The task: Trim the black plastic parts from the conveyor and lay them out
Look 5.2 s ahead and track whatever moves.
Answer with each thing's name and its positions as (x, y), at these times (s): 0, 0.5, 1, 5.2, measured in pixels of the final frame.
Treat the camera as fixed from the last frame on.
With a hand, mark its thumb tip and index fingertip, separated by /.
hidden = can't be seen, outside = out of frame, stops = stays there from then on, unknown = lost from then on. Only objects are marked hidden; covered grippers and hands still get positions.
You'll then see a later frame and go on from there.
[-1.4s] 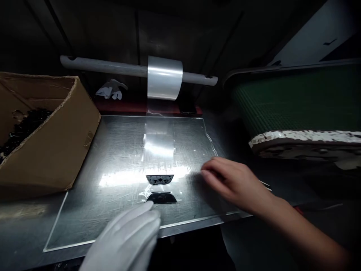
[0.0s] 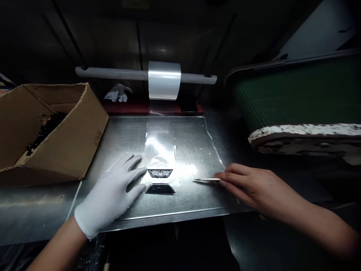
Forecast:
black trapezoid plastic part: (160, 189) (168, 189) hidden hidden
slim trimming knife: (204, 172) (248, 168) (255, 169) (255, 169)
left hand: (145, 184)/(147, 170) (163, 193)/(174, 189) (154, 201)/(163, 202) unknown

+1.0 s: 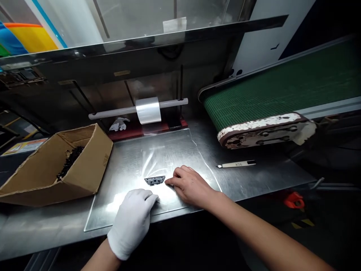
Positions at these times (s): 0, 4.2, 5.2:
black trapezoid plastic part: hidden outside (158, 223)
right hand: (173, 183)/(165, 183) outside (168, 213)/(175, 216)

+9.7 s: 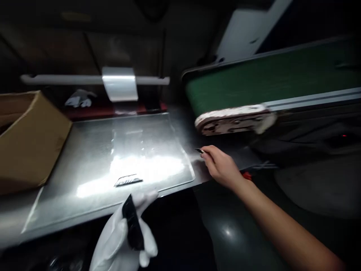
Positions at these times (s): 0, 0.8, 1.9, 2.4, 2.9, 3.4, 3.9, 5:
black trapezoid plastic part: (133, 223) (113, 246) (110, 242) (120, 248) (122, 241) (119, 245) (105, 229) (105, 231)
slim trimming knife: (203, 152) (122, 234) (131, 229) (124, 220) (126, 215) (129, 211) (127, 225) (130, 229)
left hand: (129, 211)/(144, 194) (105, 239)/(130, 214) (104, 230)/(126, 216) (115, 242)/(139, 230) (127, 233)/(140, 228) (116, 232)/(139, 231) (95, 227)/(107, 212) (98, 226)/(107, 212)
right hand: (202, 154)/(196, 151) (133, 237)/(121, 231) (142, 233)/(128, 232) (137, 221)/(127, 211) (138, 216)/(130, 205) (141, 210)/(132, 201) (140, 228)/(134, 225) (148, 228)/(145, 234)

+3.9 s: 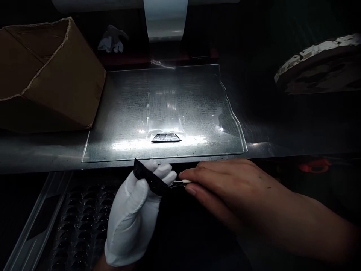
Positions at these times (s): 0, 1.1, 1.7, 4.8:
black trapezoid plastic part: (152, 178) (151, 180) (148, 192) hidden
slim trimming knife: (183, 182) (178, 185) (234, 132) hidden
left hand: (141, 175)/(153, 164) (145, 175)/(151, 164) (147, 195)/(153, 176) unknown
right hand: (194, 188)/(182, 183) (194, 190)/(190, 194) (237, 136)/(228, 132) unknown

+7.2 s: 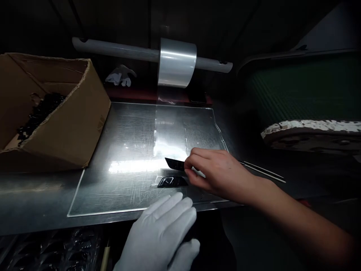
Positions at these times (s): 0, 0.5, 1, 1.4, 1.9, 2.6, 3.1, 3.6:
black trapezoid plastic part: (172, 181) (172, 181) (172, 181) (172, 181) (172, 181) (181, 183) (177, 184) (131, 261)
black trapezoid plastic part: (177, 164) (169, 165) (172, 165) stops
slim trimming knife: (263, 171) (263, 171) (260, 169) (213, 170) (179, 171) (266, 167) (277, 171) (277, 171)
left hand: (195, 239)/(202, 214) (187, 211)/(190, 198) (152, 195)/(153, 187) (160, 176)/(158, 159) (159, 174)/(159, 166) (177, 187)/(186, 181) (171, 188)/(180, 188) unknown
right hand: (190, 170)/(190, 172) (179, 165)/(182, 168) (265, 174)/(261, 167) (225, 177)/(220, 172) (189, 171)/(186, 171) (271, 169)/(261, 162) (196, 172)/(185, 169) outside/(150, 266)

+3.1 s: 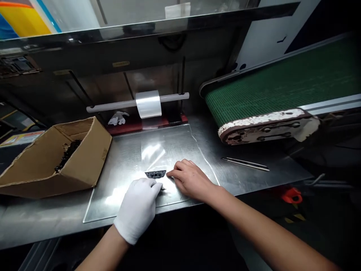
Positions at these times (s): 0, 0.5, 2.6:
black trapezoid plastic part: (161, 189) (119, 245) hidden
right hand: (174, 176)/(167, 176) (128, 248)/(134, 245) unknown

